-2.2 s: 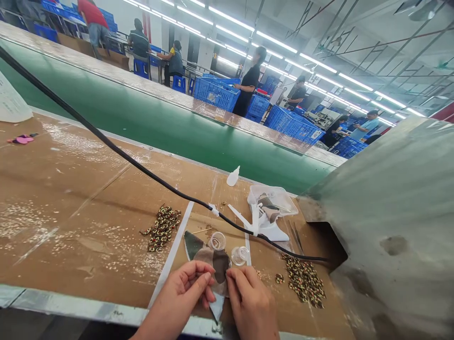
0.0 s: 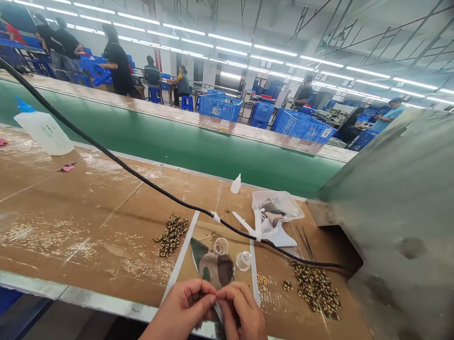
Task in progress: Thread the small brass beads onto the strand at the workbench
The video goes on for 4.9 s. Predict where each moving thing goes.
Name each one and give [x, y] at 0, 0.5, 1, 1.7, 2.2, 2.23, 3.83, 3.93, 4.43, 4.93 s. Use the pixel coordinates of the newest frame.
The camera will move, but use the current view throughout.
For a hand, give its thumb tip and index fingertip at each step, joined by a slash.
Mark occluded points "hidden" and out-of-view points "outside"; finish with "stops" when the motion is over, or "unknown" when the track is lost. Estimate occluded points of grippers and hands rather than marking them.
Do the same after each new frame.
brass bead: hidden hidden hidden hidden hidden hidden hidden [156, 239] [217, 288] [217, 290]
left hand: [223, 297]/[219, 304] [217, 284]/[216, 294] [217, 287]/[215, 294] [216, 283]/[215, 288] [215, 282]/[215, 285] [215, 282]/[215, 286] [153, 242]/[153, 245] [158, 248]/[158, 247] [222, 284]/[221, 294] [221, 286]/[220, 298]
right hand: [223, 299]/[217, 302] [219, 290]/[214, 295] [220, 293]/[215, 294] [220, 290]/[214, 290] stops

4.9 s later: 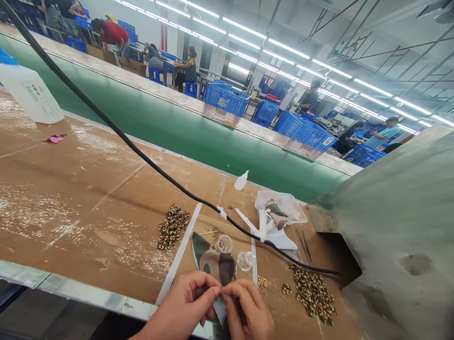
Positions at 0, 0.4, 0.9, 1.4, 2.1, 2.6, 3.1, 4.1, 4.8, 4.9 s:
small gold pin: hidden hidden [231, 287] [255, 272] [254, 261] [252, 260] [253, 261] [216, 291] stops
left hand: [226, 287]/[222, 298] [226, 290]/[222, 297] [223, 291]/[217, 287] [218, 288]/[215, 286] [216, 293]/[214, 289] [220, 292]/[214, 288] [219, 293]/[213, 289] [217, 289]/[210, 287] stops
right hand: [227, 295]/[220, 299] [229, 294]/[223, 299] [234, 288]/[230, 293] [262, 274]/[256, 276] [258, 258]/[259, 269] [256, 259]/[257, 269] [259, 260]/[258, 269] [225, 289]/[221, 296] stops

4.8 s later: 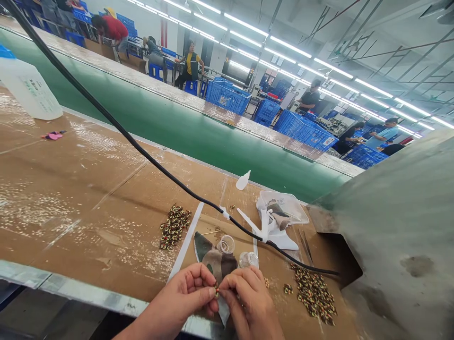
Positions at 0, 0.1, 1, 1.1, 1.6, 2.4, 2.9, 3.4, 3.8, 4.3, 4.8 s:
brass bead: [216, 290] [217, 290] [217, 289] [218, 290] [219, 292] [218, 296] [262, 281] [282, 278] [283, 277] hidden hidden
small gold pin: hidden hidden hidden hidden hidden hidden hidden hidden hidden [268, 282] [227, 298]
left hand: [221, 291]/[213, 289] [221, 290]/[212, 289] [222, 286]/[213, 287] [223, 287]/[213, 288] [223, 291]/[213, 289] [225, 296]/[218, 297] [226, 298]/[225, 293] unknown
right hand: [229, 289]/[223, 297] [229, 289]/[222, 296] [227, 296]/[221, 287] [230, 293]/[224, 291] [229, 294]/[224, 300] [229, 301]/[223, 299] [265, 286]/[263, 289] [284, 285]/[283, 290] [273, 286]/[270, 292] [274, 283]/[269, 290] [236, 299]/[233, 304]

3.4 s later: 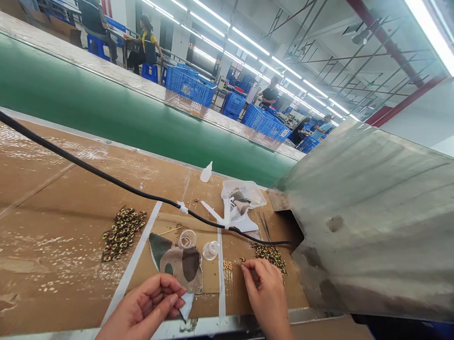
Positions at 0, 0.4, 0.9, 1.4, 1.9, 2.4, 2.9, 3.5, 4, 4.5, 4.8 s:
small gold pin: hidden hidden [230, 268] [185, 297] [180, 293] [181, 289] [180, 291] [180, 292] [195, 279] [207, 269] [214, 265]
right hand: [243, 267]/[244, 271] [234, 270]/[232, 276] [234, 268]/[231, 275] [195, 295]/[192, 301] [189, 290]/[184, 298] stops

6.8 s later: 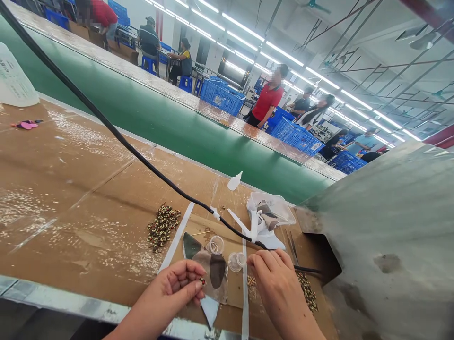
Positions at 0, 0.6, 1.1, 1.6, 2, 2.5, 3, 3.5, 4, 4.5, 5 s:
brass bead: [203, 281] [204, 288] [205, 288] [204, 287] [204, 285] [205, 287] [205, 290] [205, 292] [210, 294] [267, 278] hidden
small gold pin: [247, 262] [207, 288] [207, 289] hidden hidden hidden hidden hidden hidden hidden hidden
left hand: [207, 281]/[205, 279] [207, 286]/[203, 284] [208, 289]/[204, 286] [210, 288]/[203, 287] [209, 283]/[203, 283] [209, 286]/[203, 288] [210, 288]/[203, 289] [210, 291]/[205, 294] [211, 295]/[208, 290] [211, 291]/[208, 289] [214, 291]/[209, 290]
right hand: [255, 263]/[249, 270] [219, 287]/[213, 295] [217, 288]/[212, 297] [216, 287]/[210, 296] [216, 298]/[205, 284] [213, 301]/[204, 288] [215, 293]/[210, 300] [211, 301]/[206, 298] [219, 298]/[215, 302] [271, 285]/[269, 287] [262, 286]/[259, 289]

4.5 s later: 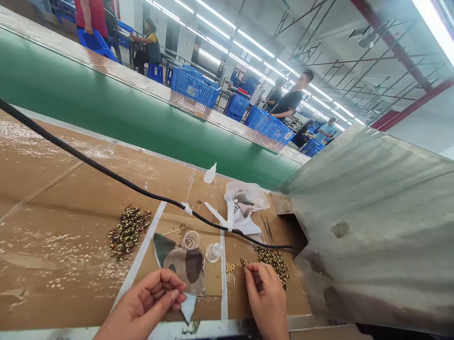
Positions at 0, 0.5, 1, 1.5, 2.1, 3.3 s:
small gold pin: hidden hidden [233, 268] [224, 275] [184, 293] [184, 292]
left hand: [182, 290]/[181, 289] [185, 290]/[182, 289] [184, 292]/[182, 291] [189, 290]/[186, 297] [189, 288]/[184, 302] [186, 289]/[184, 301]
right hand: [247, 270]/[246, 272] [239, 272]/[236, 276] [236, 269]/[235, 275] [229, 279]/[226, 283] [192, 294]/[188, 300] [192, 294]/[187, 299]

